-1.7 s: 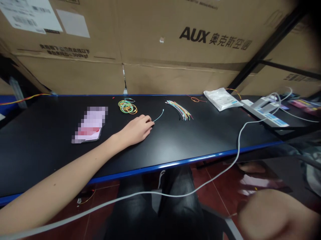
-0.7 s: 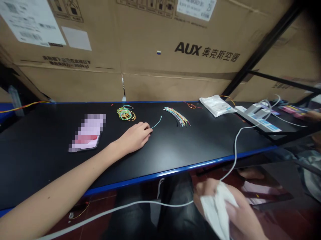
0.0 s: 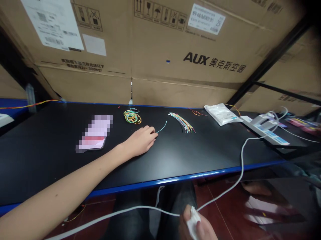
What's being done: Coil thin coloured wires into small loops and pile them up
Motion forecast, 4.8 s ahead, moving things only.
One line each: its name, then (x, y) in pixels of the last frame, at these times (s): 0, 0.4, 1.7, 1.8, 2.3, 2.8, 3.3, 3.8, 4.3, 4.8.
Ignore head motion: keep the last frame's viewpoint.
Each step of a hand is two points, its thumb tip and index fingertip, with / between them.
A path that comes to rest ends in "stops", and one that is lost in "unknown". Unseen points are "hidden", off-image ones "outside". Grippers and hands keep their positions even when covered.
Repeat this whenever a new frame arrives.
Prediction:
thin teal wire: (162, 129) (162, 129) (162, 129) (162, 129) (154, 128) (157, 121) (155, 117) (164, 120) (156, 116) (152, 122)
left hand: (154, 140)/(157, 138) (154, 140)/(156, 140) (150, 135)/(154, 133) (149, 133)/(151, 132) (145, 128)/(145, 131) (149, 129)/(149, 128) (148, 126)/(148, 128) (163, 134)/(161, 140) (161, 128)/(161, 132) (157, 128)/(157, 133)

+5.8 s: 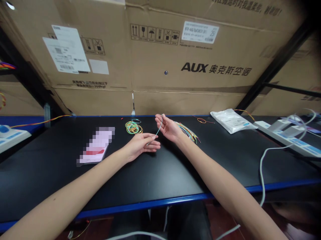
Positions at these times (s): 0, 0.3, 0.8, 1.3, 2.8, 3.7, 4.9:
thin teal wire: (158, 131) (158, 128) (150, 129) (150, 127) (149, 137) (150, 140) (154, 138)
left hand: (157, 137)/(158, 137) (147, 125)/(152, 125) (141, 120)/(145, 121) (140, 119)/(143, 121) (146, 133)/(149, 136) (147, 137)/(149, 141) (150, 133)/(153, 133)
right hand: (162, 115)/(159, 115) (163, 115)/(161, 114) (156, 119)/(155, 118) (158, 118)/(159, 117) (157, 132)/(152, 136) (155, 134)/(153, 139) (155, 130)/(154, 132)

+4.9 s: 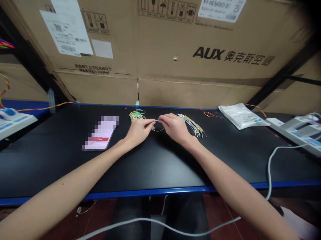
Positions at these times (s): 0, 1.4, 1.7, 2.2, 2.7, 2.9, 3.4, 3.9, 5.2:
left hand: (155, 123)/(157, 124) (152, 126)/(154, 128) (154, 126)/(155, 132) (154, 124)/(155, 128) (153, 127)/(154, 129) (153, 124)/(154, 126) (153, 123)/(155, 131) (153, 124)/(153, 128) (154, 124)/(151, 132)

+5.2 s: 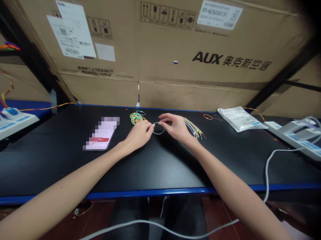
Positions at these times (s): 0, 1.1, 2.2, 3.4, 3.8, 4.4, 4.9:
right hand: (159, 124)/(157, 120) (158, 124)/(157, 124) (157, 125)/(159, 136) (159, 124)/(158, 127) (160, 122)/(159, 124) (158, 125)/(157, 126) (159, 124)/(158, 127)

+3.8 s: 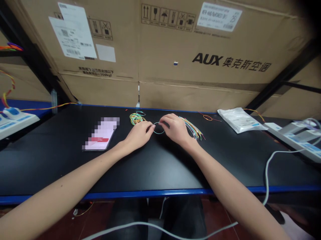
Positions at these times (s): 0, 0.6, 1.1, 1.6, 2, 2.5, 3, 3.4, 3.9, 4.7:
right hand: (160, 123)/(159, 125) (158, 126)/(157, 126) (159, 125)/(157, 127) (158, 125)/(157, 126) (158, 125)/(156, 127) (159, 123)/(158, 124) (160, 123)/(158, 125) (158, 125)/(157, 126) (158, 125)/(155, 130) (157, 125)/(155, 129)

